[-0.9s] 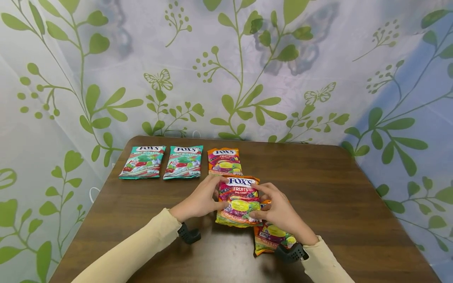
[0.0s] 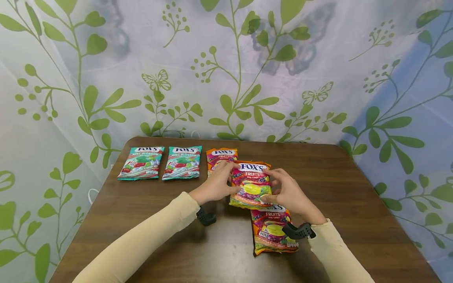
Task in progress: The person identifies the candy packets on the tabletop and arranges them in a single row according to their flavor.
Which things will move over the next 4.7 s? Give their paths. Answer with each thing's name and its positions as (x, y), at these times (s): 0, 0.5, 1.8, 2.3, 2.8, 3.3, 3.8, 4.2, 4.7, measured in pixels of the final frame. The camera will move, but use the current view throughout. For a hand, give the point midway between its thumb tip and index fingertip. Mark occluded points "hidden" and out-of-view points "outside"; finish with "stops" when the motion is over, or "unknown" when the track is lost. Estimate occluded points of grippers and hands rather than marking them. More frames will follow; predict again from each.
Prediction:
orange Fox's Fruits candy packet: (251, 186) (256, 178) (264, 164) stops
left hand: (244, 179) (249, 172) (258, 158) (256, 159) (256, 160) (256, 161) (258, 162) (258, 168) (259, 185)
right hand: (265, 185) (270, 178) (276, 163) (276, 163) (276, 164) (276, 164) (278, 163) (283, 165) (287, 177)

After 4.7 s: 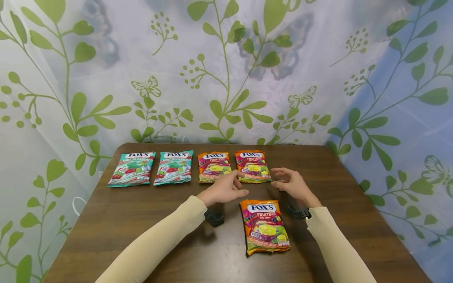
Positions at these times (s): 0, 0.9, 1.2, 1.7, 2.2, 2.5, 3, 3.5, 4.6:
orange Fox's Fruits candy packet: (265, 226) (265, 226) (265, 226) (265, 227) (266, 226) (266, 227) (266, 226) (267, 225) (278, 206)
left hand: (249, 186) (245, 206) (246, 211) (252, 218) (254, 222) (255, 224) (256, 225) (257, 224) (269, 203)
right hand: (276, 177) (282, 200) (284, 208) (282, 216) (279, 220) (279, 221) (278, 223) (279, 222) (291, 202)

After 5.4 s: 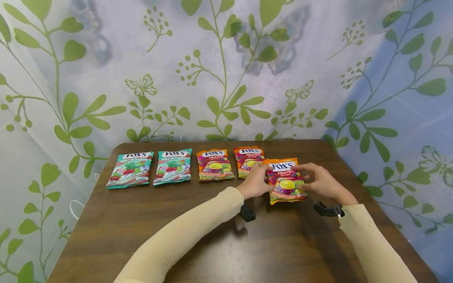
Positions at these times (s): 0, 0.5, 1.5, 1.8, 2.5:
orange Fox's Fruits candy packet: (285, 181) (286, 171) (288, 162) stops
left hand: (278, 180) (280, 170) (283, 162) stops
right hand: (298, 179) (300, 170) (302, 160) stops

